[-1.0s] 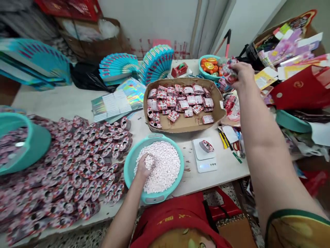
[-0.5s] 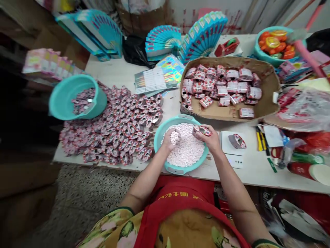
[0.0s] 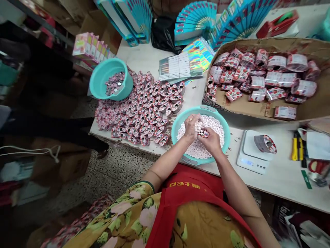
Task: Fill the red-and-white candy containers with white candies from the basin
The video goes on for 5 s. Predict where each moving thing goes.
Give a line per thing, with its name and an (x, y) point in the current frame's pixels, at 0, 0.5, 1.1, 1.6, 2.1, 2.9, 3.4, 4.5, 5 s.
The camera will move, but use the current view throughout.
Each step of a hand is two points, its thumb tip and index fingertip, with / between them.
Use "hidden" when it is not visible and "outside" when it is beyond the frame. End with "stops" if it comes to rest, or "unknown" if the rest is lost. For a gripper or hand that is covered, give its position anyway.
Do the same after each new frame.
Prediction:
red-and-white candy container: (203, 132) (203, 133) (207, 134) (209, 136) (209, 137) (272, 172) (291, 192) (289, 190) (287, 196)
left hand: (200, 113)/(198, 120) (201, 112)/(198, 121) (210, 113)/(206, 120) (215, 115)/(211, 122) (218, 118)/(212, 124) (222, 135)/(223, 134) (265, 145)/(268, 148) (228, 134)/(228, 133) (246, 142)/(241, 140)
right hand: (198, 136)/(199, 128) (198, 136)/(200, 129) (201, 136)/(203, 129) (203, 139)/(206, 132) (203, 139)/(206, 132) (266, 171)/(270, 166) (288, 188)/(292, 188) (288, 186)/(293, 187) (286, 192)/(290, 192)

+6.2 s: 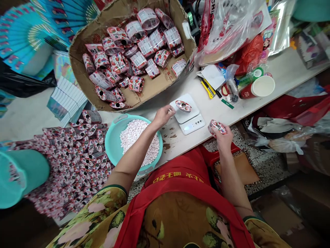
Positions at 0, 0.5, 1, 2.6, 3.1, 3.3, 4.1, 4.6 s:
red-and-white candy container: (183, 106) (184, 106) (185, 106) (105, 113) stops
red-and-white candy container: (218, 128) (217, 129) (217, 128) (184, 110) (184, 110) (184, 110) (184, 110) (187, 110)
left hand: (175, 112)/(174, 113) (178, 109)/(178, 105) (185, 108)/(181, 106) (105, 113)/(105, 116) unknown
right hand: (212, 127)/(218, 123) (212, 128)/(218, 123) (211, 127)/(217, 123) (199, 119)/(206, 114) (199, 119)/(205, 115) (202, 121)/(207, 117) (199, 124)/(203, 119) (185, 115)/(191, 107)

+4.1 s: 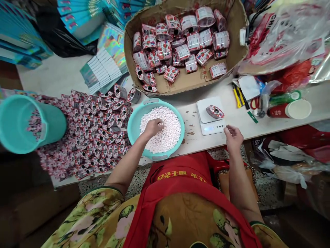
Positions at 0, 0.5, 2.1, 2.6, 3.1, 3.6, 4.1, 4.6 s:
red-and-white candy container: (171, 74) (171, 74) (171, 74) (177, 88) (183, 103) (166, 127) (162, 125) (165, 124)
left hand: (164, 126)/(163, 125) (157, 110)/(156, 119) (166, 119)/(161, 118) (161, 119)/(160, 121) (145, 114)/(149, 120) (134, 114)/(142, 122) (135, 111)/(142, 119) (136, 108)/(146, 118)
right hand: (225, 129)/(228, 126) (215, 117)/(222, 111) (211, 107)/(220, 99) unknown

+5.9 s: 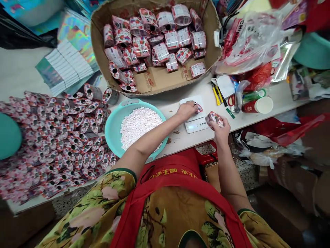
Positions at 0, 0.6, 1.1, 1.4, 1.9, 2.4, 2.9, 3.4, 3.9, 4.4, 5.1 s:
red-and-white candy container: (196, 108) (194, 106) (194, 106) (194, 106) (194, 106) (194, 106) (194, 106) (198, 104) (152, 134) (154, 133) (189, 106)
red-and-white candy container: (215, 121) (159, 132) (147, 137) (145, 135) (147, 140) (112, 132) (104, 127) (107, 129) stops
left hand: (193, 109)/(195, 110) (150, 121)/(151, 129) (126, 120)/(140, 130) (129, 122)/(140, 130) (130, 134)/(131, 133) (114, 139)/(115, 139) (108, 129)/(108, 130) (124, 126)/(123, 129) (136, 115)/(149, 120) (145, 116)/(153, 122) (154, 119)/(149, 115)
right hand: (209, 121)/(215, 114) (160, 136)/(162, 128) (143, 145)/(148, 134) (143, 144)/(148, 133) (145, 149)/(150, 137) (160, 131)/(172, 121) (160, 132)/(167, 130) (194, 107)/(202, 104) (151, 135)/(155, 131) (152, 141)/(155, 131) (190, 105)/(200, 95)

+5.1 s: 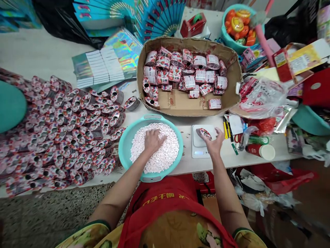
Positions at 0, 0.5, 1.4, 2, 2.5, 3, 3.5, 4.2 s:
red-and-white candy container: (152, 103) (151, 100) (158, 150) (157, 149) (157, 151) (155, 153) (154, 156) (204, 157)
left hand: (166, 136)/(161, 130) (162, 140)/(160, 139) (148, 139)/(152, 143) (154, 132)/(152, 138) (153, 133)/(153, 138) (158, 143)/(157, 145) (152, 136)/(152, 135) (161, 139)/(159, 140)
right hand: (205, 134)/(216, 128) (150, 105)/(151, 98) (157, 153)/(158, 145) (155, 152)/(156, 144) (154, 152)/(156, 143) (149, 155)/(154, 153) (149, 160)/(155, 146) (197, 160)/(198, 148)

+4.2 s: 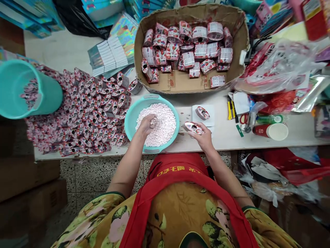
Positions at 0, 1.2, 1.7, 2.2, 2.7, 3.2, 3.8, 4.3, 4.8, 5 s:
red-and-white candy container: (202, 113) (202, 113) (204, 114) (203, 114) (204, 114) (203, 113) (130, 101) stops
red-and-white candy container: (193, 128) (227, 130) (225, 133) (223, 132) (224, 132) (223, 131) (191, 115) (201, 113) (205, 114) (205, 114)
left hand: (157, 116)/(156, 117) (197, 112)/(193, 115) (209, 108)/(203, 113) (205, 108)/(202, 114) (206, 114)/(203, 113) (201, 115)/(200, 116) (134, 98)/(133, 102) (153, 117)/(153, 117) (151, 114)/(152, 118) (143, 107)/(147, 113)
right hand: (188, 132)/(191, 123) (225, 131)/(229, 125) (222, 133)/(227, 128) (220, 132)/(225, 127) (220, 132)/(225, 128) (219, 130)/(225, 126) (185, 118)/(190, 110) (194, 113)/(201, 107) (217, 118)/(222, 115) (221, 120)/(225, 119)

